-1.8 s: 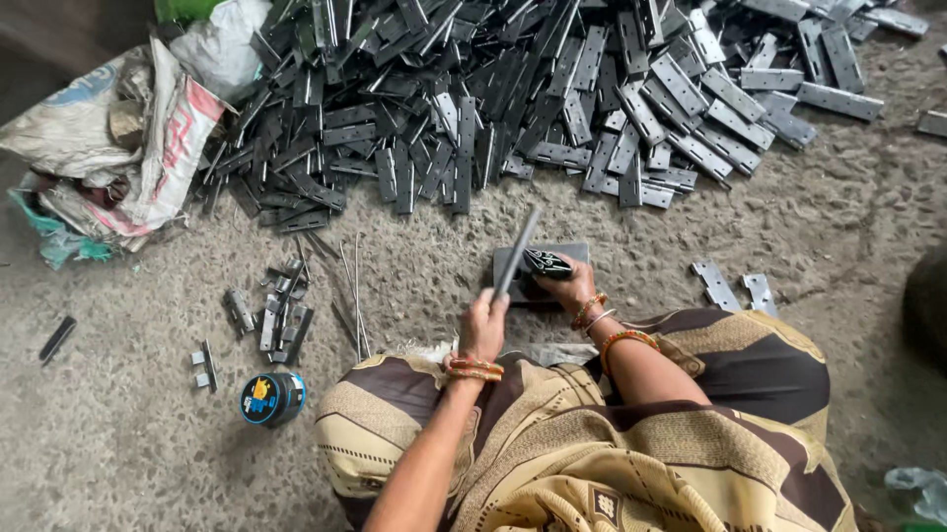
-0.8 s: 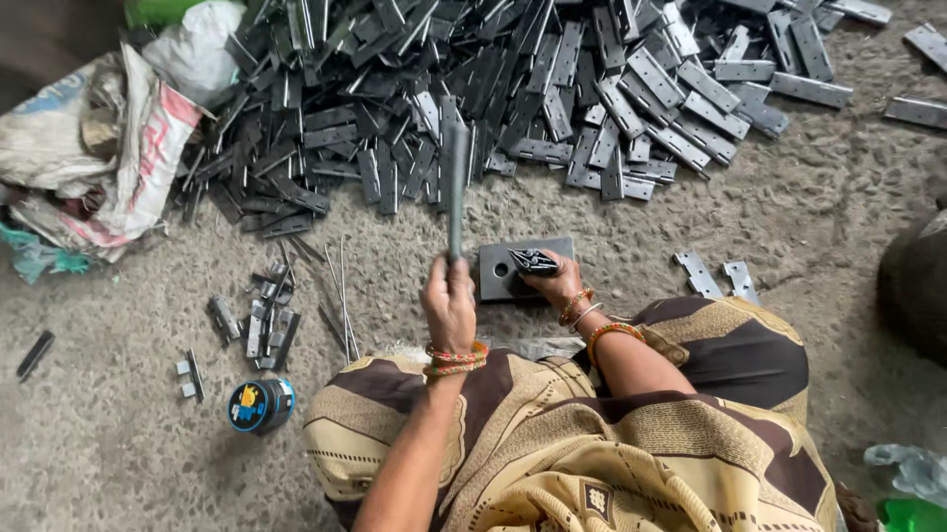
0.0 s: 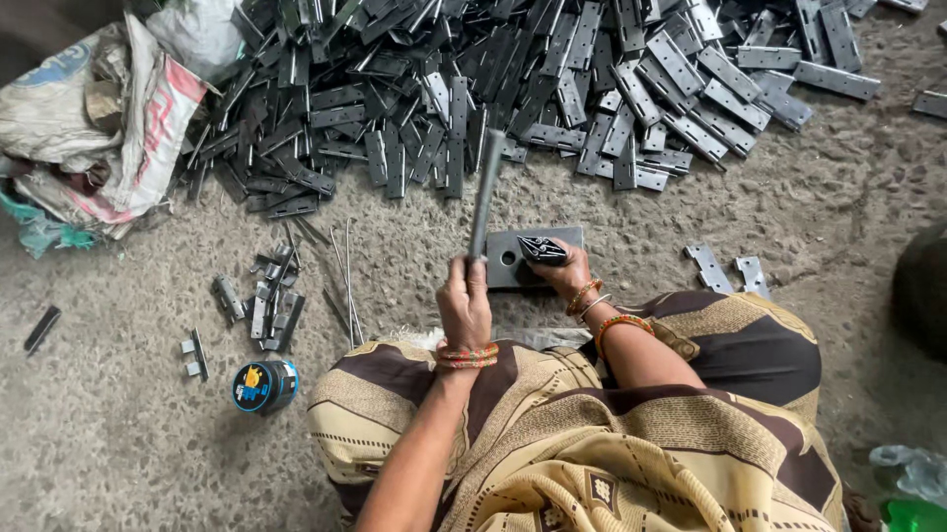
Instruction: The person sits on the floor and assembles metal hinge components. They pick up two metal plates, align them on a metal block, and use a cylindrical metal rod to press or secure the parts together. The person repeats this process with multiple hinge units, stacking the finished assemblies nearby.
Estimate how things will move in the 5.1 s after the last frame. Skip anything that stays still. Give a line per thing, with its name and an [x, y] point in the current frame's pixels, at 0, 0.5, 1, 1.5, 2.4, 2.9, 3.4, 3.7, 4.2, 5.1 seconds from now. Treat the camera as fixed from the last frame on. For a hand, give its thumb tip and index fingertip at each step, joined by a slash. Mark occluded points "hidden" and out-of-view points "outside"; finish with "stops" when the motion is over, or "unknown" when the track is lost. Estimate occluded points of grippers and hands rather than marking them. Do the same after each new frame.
cylindrical metal rod: [484, 199] [523, 245] [429, 265] [460, 239] stops
stack of metal hinges: [543, 251] [548, 249] [545, 253] [533, 259] [574, 235] outside hidden hidden hidden hidden
left hand: [477, 262]/[482, 262] [510, 285]/[501, 290] [443, 275]/[445, 285] [513, 279]/[503, 247] [501, 239]/[518, 245] [514, 246]/[520, 257] [521, 257]/[523, 266] [528, 257]/[528, 264] [513, 221]/[507, 221] [495, 154]/[483, 140]
right hand: [529, 264]/[534, 247] [533, 266]/[537, 248] [530, 269]/[533, 248] [520, 275]/[524, 264] [588, 234]/[581, 232] outside outside [868, 109]/[873, 96] [582, 198]/[584, 193] [568, 206]/[567, 202]

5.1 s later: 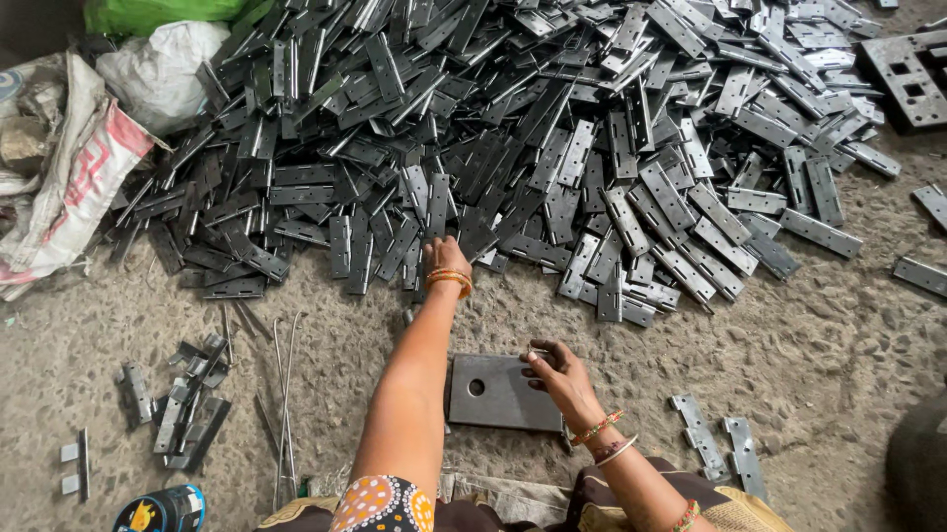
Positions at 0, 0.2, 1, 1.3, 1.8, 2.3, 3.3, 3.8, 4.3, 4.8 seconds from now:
steel hinge: hidden hidden [458, 253] [486, 355] [531, 367] [527, 360] [509, 387] [527, 380] stops
left hand: [462, 262]/[450, 245] [456, 259]/[453, 249] [439, 275]/[432, 268] [461, 363]/[450, 356] [513, 382]/[498, 370] [495, 369]/[495, 361] [478, 368]/[474, 357] [459, 264]/[443, 244] [466, 221]/[445, 207] [425, 305]/[415, 293]
right hand: [533, 356]/[532, 343] [534, 355]/[533, 343] [513, 353]/[518, 342] [512, 356]/[518, 344] [507, 353]/[513, 351] [506, 357]/[507, 342] [524, 379]/[531, 366] [529, 357]/[540, 336] [530, 347]/[538, 329] [522, 346]/[530, 328]

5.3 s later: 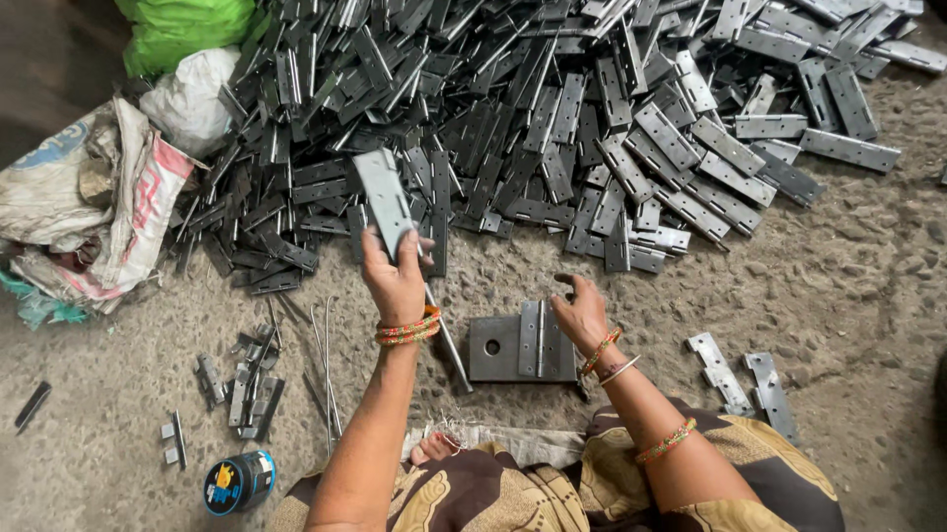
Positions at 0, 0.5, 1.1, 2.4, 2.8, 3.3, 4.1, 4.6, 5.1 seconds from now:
steel hinge: [386, 201] [491, 314] [523, 303] [527, 330] [528, 341] stops
steel hinge: hidden hidden hidden hidden hidden hidden [402, 286] [336, 277] [486, 336]
left hand: [411, 243]/[403, 236] [492, 348]/[479, 341] [514, 327]/[521, 324] [533, 356]/[524, 353] [507, 326]/[500, 320] [406, 260]/[401, 248] [404, 299]/[405, 305] [387, 300]/[370, 287] [488, 357]/[477, 350]
right hand: [555, 297]/[560, 277] [540, 306]/[547, 287] [525, 306]/[535, 294] [564, 323]/[575, 300] [565, 323]/[575, 296] [563, 318]/[569, 290] [558, 317]/[562, 291] [560, 317]/[563, 290] [549, 320]/[551, 297]

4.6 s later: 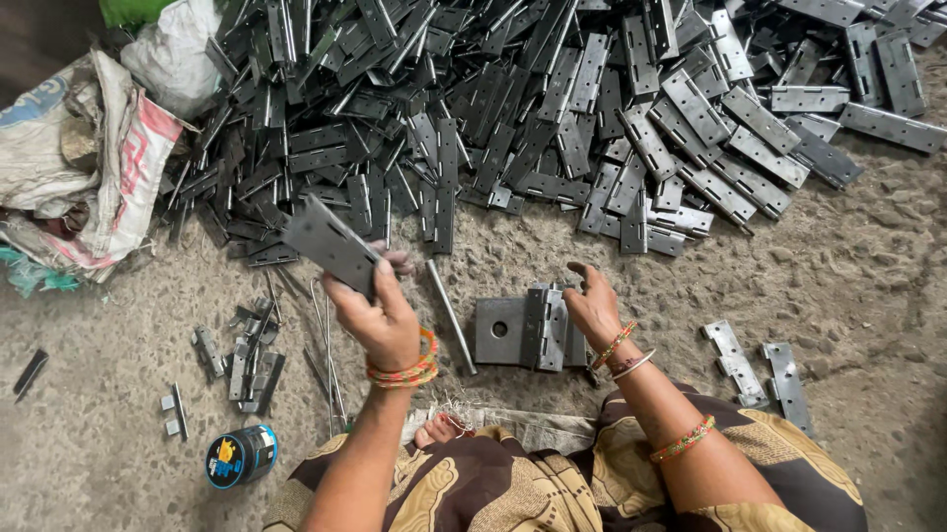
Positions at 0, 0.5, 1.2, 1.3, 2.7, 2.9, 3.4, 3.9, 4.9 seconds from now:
steel hinge: [334, 248] [493, 311] [534, 294] [527, 297] [517, 305] [517, 305] [517, 305] [509, 307] [519, 326]
steel hinge: [428, 211] [428, 211] [428, 211] [428, 211] [428, 211] [431, 199] [432, 217] [399, 275] [472, 314]
left hand: [390, 273]/[371, 258] [493, 332]/[482, 324] [520, 312]/[520, 306] [515, 308]/[516, 307] [437, 224]/[426, 225] [441, 223]/[428, 227] [433, 235]/[424, 232] [416, 297]/[387, 284] [483, 333]/[471, 326]
right hand: [571, 293]/[574, 264] [559, 296]/[562, 271] [534, 297]/[534, 286] [536, 300]/[532, 291] [573, 304]/[585, 278] [570, 305]/[579, 280] [569, 304]/[577, 286] [532, 350]/[500, 308] [535, 376]/[516, 331]

